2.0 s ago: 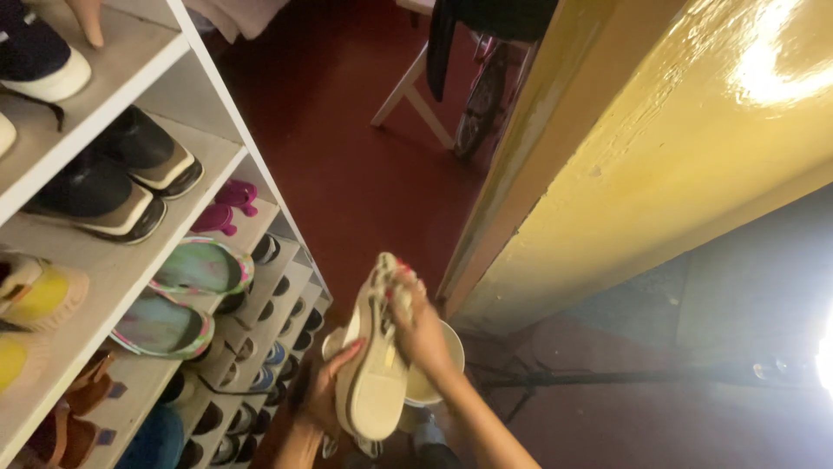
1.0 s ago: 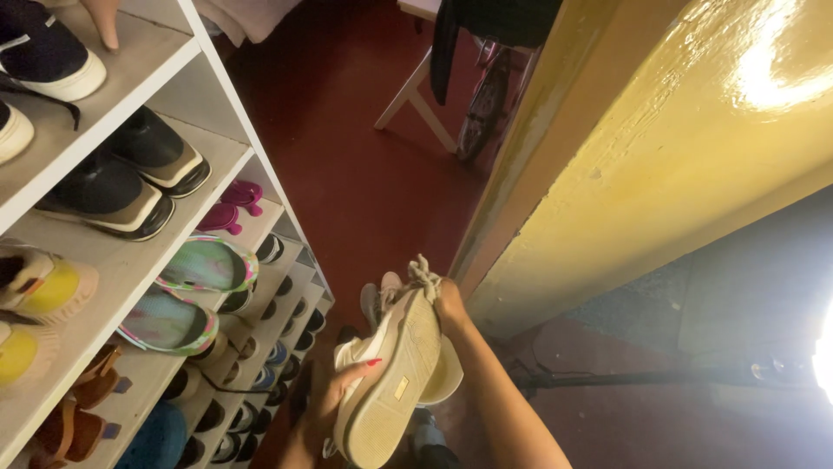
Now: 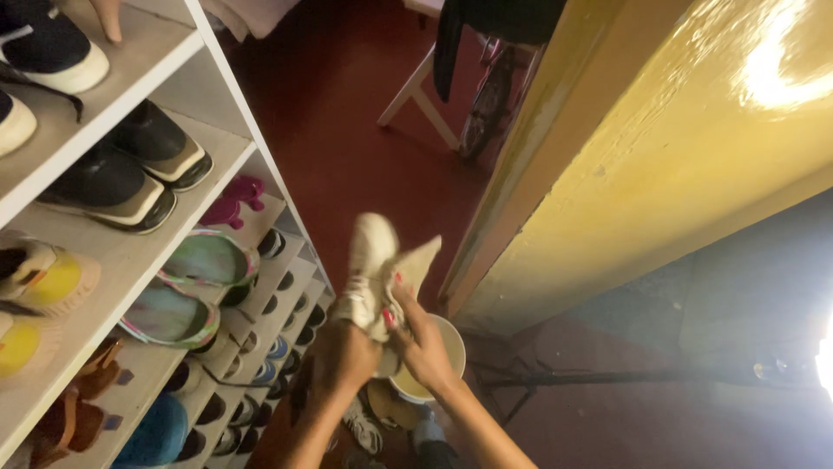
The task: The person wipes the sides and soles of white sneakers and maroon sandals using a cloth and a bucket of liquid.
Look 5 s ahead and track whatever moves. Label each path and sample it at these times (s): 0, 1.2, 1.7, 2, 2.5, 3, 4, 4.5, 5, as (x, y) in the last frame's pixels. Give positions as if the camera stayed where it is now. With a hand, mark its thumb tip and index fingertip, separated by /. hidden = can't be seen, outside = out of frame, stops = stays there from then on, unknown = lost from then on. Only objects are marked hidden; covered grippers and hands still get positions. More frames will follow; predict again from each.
white sneaker: (367, 280) (376, 325) (372, 304) (370, 286) (353, 286) stops
beige cleaning cloth: (411, 276) (395, 372) (397, 338) (397, 321) (391, 325) (391, 338) (402, 381) (413, 383) (419, 359)
maroon cross-strap sandal: hidden hidden (376, 307) (376, 307) (376, 307) (376, 307) (378, 328) (352, 278) (349, 256)
left hand: (385, 325)/(372, 294) (367, 374)/(372, 362) (369, 336)/(371, 335) (372, 317)/(374, 315) (379, 343)/(379, 338) (371, 392)/(366, 387) (391, 391)/(384, 389) (365, 403)/(360, 392) (356, 352)/(353, 349)
right hand: (393, 323)/(393, 285) (391, 351)/(396, 341) (395, 336)/(401, 325) (398, 322)/(394, 304) (396, 323)/(388, 311) (392, 344)/(388, 331) (409, 380)/(409, 372) (407, 384)/(411, 375) (407, 345)/(416, 344)

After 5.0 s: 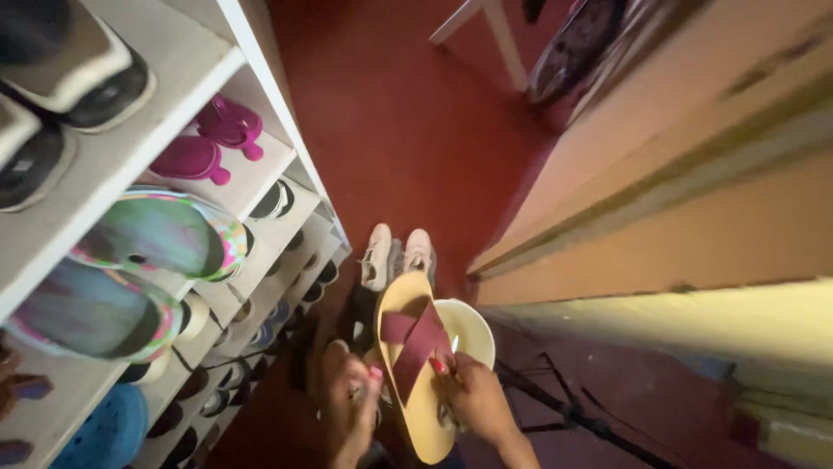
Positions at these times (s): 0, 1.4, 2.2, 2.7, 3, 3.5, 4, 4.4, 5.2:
beige cleaning cloth: (449, 397) (482, 412) (446, 290) (389, 465) (446, 285) (440, 440) (432, 450) (436, 428) (419, 393)
maroon cross-strap sandal: (415, 362) outside outside (441, 443) outside outside (438, 422) (459, 460) (423, 431)
left hand: (375, 370)/(371, 361) (381, 328)/(435, 308) (390, 341)/(435, 321) (358, 304)/(411, 289) (383, 337)/(425, 321) (389, 326)/(426, 309) (361, 307)/(407, 297) (359, 325)/(390, 307) (348, 310)/(394, 292)
right hand: (439, 379)/(447, 375) outside/(449, 421) (437, 378)/(418, 319) outside/(405, 425) (419, 394)/(411, 340) (434, 442)/(429, 370) outside (437, 434)/(452, 374) (424, 407)/(430, 352)

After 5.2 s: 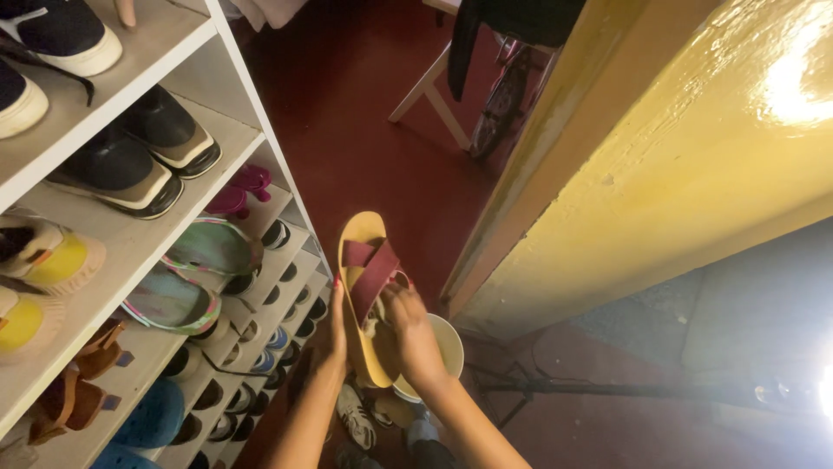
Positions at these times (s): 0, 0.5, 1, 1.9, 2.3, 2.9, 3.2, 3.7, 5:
beige cleaning cloth: (379, 317) (398, 299) (372, 277) (411, 246) (375, 255) (428, 240) (404, 290) (413, 269) (408, 293)
maroon cross-strap sandal: (368, 297) (366, 293) (381, 321) (388, 339) (389, 349) (374, 331) (370, 319) (383, 319) (383, 308)
left hand: (334, 282)/(367, 277) (331, 277)/(376, 271) (333, 302)/(365, 290) (325, 324)/(340, 310) (336, 325)/(349, 313) (329, 332)/(337, 318) (338, 309)/(344, 294) (354, 301)/(354, 291) (364, 311)/(353, 289)
right hand: (383, 328)/(382, 289) (412, 321)/(414, 275) (395, 270)/(404, 240) (428, 242)/(429, 213) (386, 271)/(383, 224) (433, 262)/(429, 231) (392, 320)/(397, 294) (411, 300)/(409, 284) (393, 326)/(414, 276)

